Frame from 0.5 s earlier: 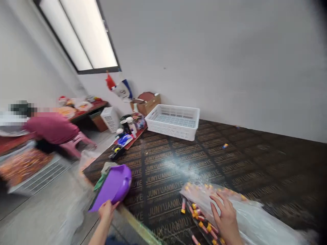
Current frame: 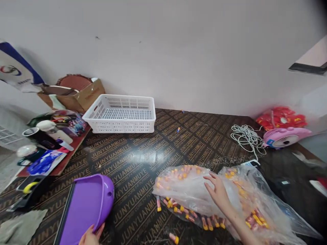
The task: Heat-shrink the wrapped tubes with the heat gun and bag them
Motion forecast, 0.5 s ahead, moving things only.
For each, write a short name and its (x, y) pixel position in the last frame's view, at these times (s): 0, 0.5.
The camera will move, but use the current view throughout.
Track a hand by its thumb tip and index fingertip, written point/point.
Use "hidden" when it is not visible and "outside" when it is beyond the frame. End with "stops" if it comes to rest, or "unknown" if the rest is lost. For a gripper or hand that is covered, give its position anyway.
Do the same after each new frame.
purple dustpan: (87, 208) (107, 176)
translucent plastic bag of pink tubes: (197, 193) (188, 180)
right hand: (206, 182)/(203, 178) (186, 139)/(187, 136)

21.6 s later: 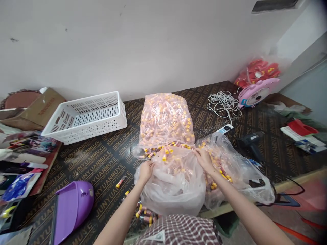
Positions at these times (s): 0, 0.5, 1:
translucent plastic bag of pink tubes: (170, 182) (177, 171) (177, 165)
left hand: (155, 163)/(155, 166) (153, 148)/(150, 154) (142, 142)/(143, 145)
right hand: (194, 150)/(195, 156) (208, 137)/(210, 144) (214, 128)/(216, 137)

